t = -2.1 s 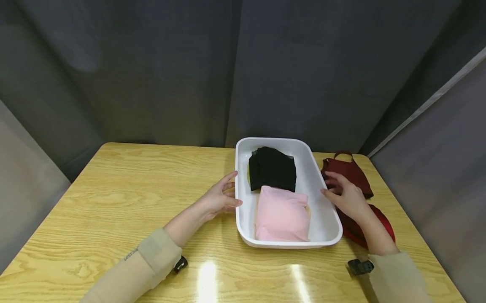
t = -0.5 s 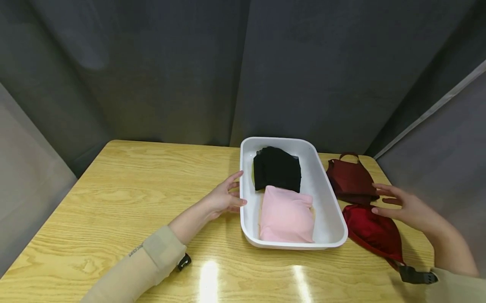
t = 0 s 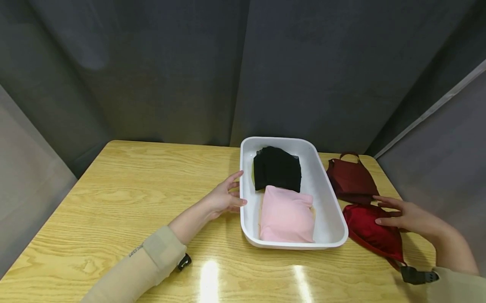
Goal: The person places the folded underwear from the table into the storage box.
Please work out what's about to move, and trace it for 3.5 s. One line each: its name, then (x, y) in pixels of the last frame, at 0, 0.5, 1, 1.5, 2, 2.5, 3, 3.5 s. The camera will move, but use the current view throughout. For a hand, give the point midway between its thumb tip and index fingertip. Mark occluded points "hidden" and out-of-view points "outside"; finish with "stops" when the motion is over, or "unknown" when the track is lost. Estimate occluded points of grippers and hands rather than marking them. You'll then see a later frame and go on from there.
folded bright red bra: (374, 230) (374, 230) (375, 231) (372, 227) (371, 223) (375, 218) (379, 210) (377, 199)
right hand: (377, 206) (378, 210) (375, 210) (371, 208) (371, 205) (375, 201) (380, 193) (380, 183)

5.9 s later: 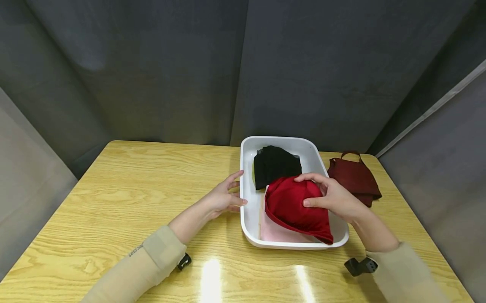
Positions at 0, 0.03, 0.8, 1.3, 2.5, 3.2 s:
right hand: (305, 191) (304, 191) (295, 196) (292, 198) (295, 194) (304, 184)

